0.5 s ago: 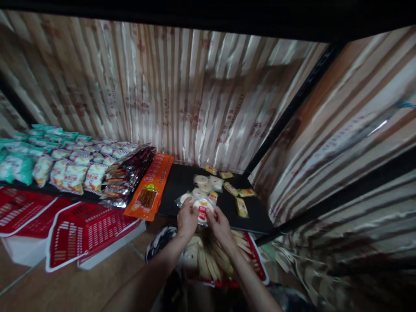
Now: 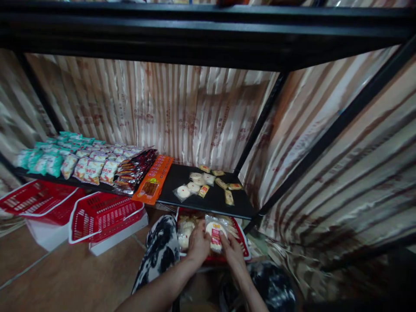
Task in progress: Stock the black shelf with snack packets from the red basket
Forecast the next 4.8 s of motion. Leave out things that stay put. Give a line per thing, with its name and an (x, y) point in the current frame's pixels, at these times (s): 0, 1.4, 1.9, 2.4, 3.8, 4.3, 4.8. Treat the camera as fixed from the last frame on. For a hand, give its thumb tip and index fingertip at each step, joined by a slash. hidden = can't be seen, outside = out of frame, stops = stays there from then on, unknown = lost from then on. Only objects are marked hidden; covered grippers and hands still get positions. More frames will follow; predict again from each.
round white cake packet with red label: (216, 235) (188, 192) (187, 171) (180, 163) stops
round white cake packet with red label: (183, 192) (183, 192) (183, 192) (183, 192) (190, 192) (192, 198) (189, 208)
left hand: (206, 235)/(208, 222) (183, 196)/(183, 188) (179, 176)/(181, 171) (178, 170)/(179, 166) (193, 200)/(191, 186) (185, 204)/(189, 194) (191, 207)/(190, 206)
right hand: (220, 231)/(217, 231) (190, 190)/(191, 191) (189, 171)/(189, 172) (183, 165)/(183, 164) (200, 179)/(199, 178) (202, 201)/(199, 198) (201, 207)/(200, 206)

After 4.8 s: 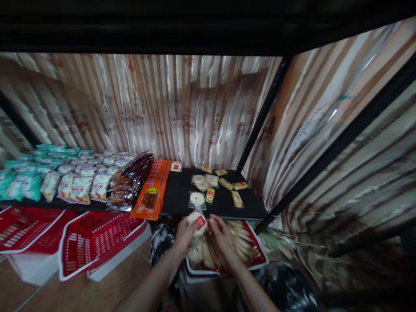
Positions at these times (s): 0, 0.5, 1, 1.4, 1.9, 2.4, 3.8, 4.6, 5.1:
round white cake packet with red label: (198, 223) (200, 224) (200, 227) (199, 234) (196, 210) (185, 183) (177, 171) stops
round white cake packet with red label: (198, 179) (198, 179) (198, 179) (198, 179) (198, 179) (198, 179) (198, 180) (197, 176) (197, 191)
left hand: (201, 222)/(199, 220) (199, 224)/(198, 220) (194, 229)/(196, 226) (195, 227)/(198, 226) (190, 200)/(188, 199) (178, 186)/(179, 180) (181, 179)/(185, 178) (186, 195)/(189, 191) (191, 192)/(189, 188)
right hand: (211, 221)/(210, 218) (210, 226)/(208, 229) (211, 234)/(213, 230) (206, 231)/(205, 226) (199, 210)/(199, 211) (187, 181)/(187, 184) (190, 176)/(193, 172) (199, 173)/(199, 172) (201, 185)/(200, 186)

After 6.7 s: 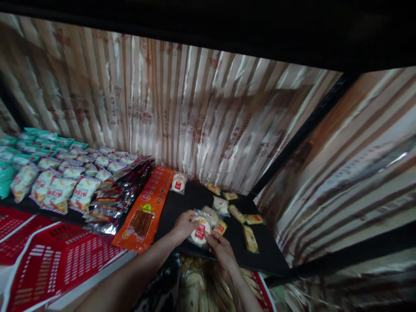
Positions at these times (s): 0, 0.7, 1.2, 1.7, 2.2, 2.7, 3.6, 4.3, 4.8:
round white cake packet with red label: (200, 231) (180, 189) stops
round white cake packet with red label: (211, 215) (211, 215) (211, 215) (207, 214) (210, 214) (201, 209) (186, 204) (175, 195) (175, 195)
left hand: (199, 223)/(200, 217) (177, 205)/(180, 193) (177, 203)/(178, 193) (188, 212)/(190, 206) (203, 226)/(202, 212) (194, 215)/(195, 210) (178, 207)/(178, 199) (173, 207)/(175, 198) (174, 208)/(177, 202)
right hand: (203, 233)/(203, 233) (182, 191)/(183, 190) (181, 191)/(184, 189) (204, 211)/(208, 204) (220, 212)/(216, 205) (211, 204)/(210, 203) (189, 206)/(189, 209) (180, 198)/(180, 197) (182, 198)/(183, 196)

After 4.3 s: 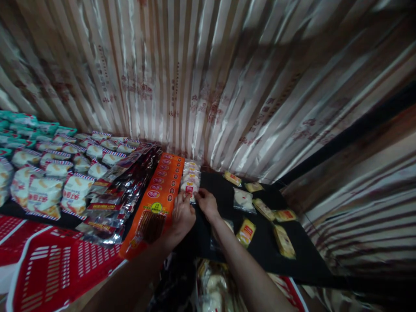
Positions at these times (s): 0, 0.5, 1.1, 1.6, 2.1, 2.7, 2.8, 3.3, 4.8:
round white cake packet with red label: (222, 234) (222, 234) (216, 234) (224, 257) (227, 261) (211, 234) (207, 229) (193, 207) (191, 197)
left hand: (189, 207)/(190, 195) (190, 209)/(193, 199) (220, 265)/(224, 242) (223, 268)/(228, 257) (220, 252)/(220, 244) (198, 233)/(200, 231) (193, 229)/(196, 226) (188, 210)/(187, 200) (191, 205)/(192, 196)
right hand: (196, 193)/(195, 192) (199, 195)/(199, 191) (226, 238)/(218, 228) (240, 274)/(228, 258) (248, 275)/(237, 266) (223, 245)/(220, 237) (216, 238)/(214, 232) (198, 208)/(198, 204) (197, 199)/(197, 197)

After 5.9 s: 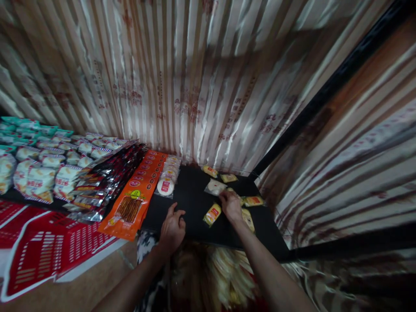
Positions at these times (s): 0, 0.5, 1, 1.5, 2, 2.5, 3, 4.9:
round white cake packet with red label: (216, 188) (195, 196) (166, 212) (169, 207) (165, 197) (165, 193) stops
left hand: (179, 220)/(184, 213) (182, 209)/(175, 194) (160, 213)/(162, 217) (154, 217)/(158, 207) (159, 212)/(164, 202) (161, 209)/(165, 197) (161, 208)/(165, 196) outside/(205, 304)
right hand: (223, 196)/(219, 196) (211, 192)/(209, 194) (171, 211)/(176, 209) (169, 208)/(172, 210) (168, 196)/(169, 198) (170, 191)/(171, 194) (169, 193)/(172, 192) (233, 272)/(228, 269)

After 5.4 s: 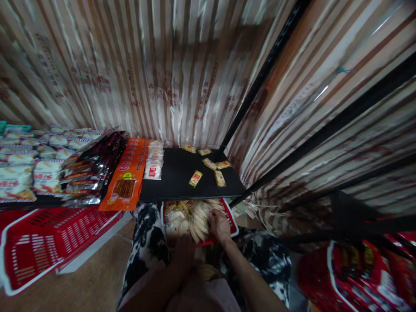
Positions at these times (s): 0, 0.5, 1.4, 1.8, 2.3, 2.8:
round white cake packet with red label: hidden hidden hidden (198, 221) (186, 210) (167, 205)
left hand: (190, 249)/(192, 243) (186, 250)/(190, 245) (173, 256)/(178, 246) (172, 252)/(177, 245) (174, 248)/(177, 249) (161, 210)/(164, 211)
right hand: (212, 215)/(210, 216) (213, 218)/(210, 219) (201, 224)/(199, 226) (199, 220)/(197, 220) (194, 204)/(196, 210) (173, 194)/(175, 199)

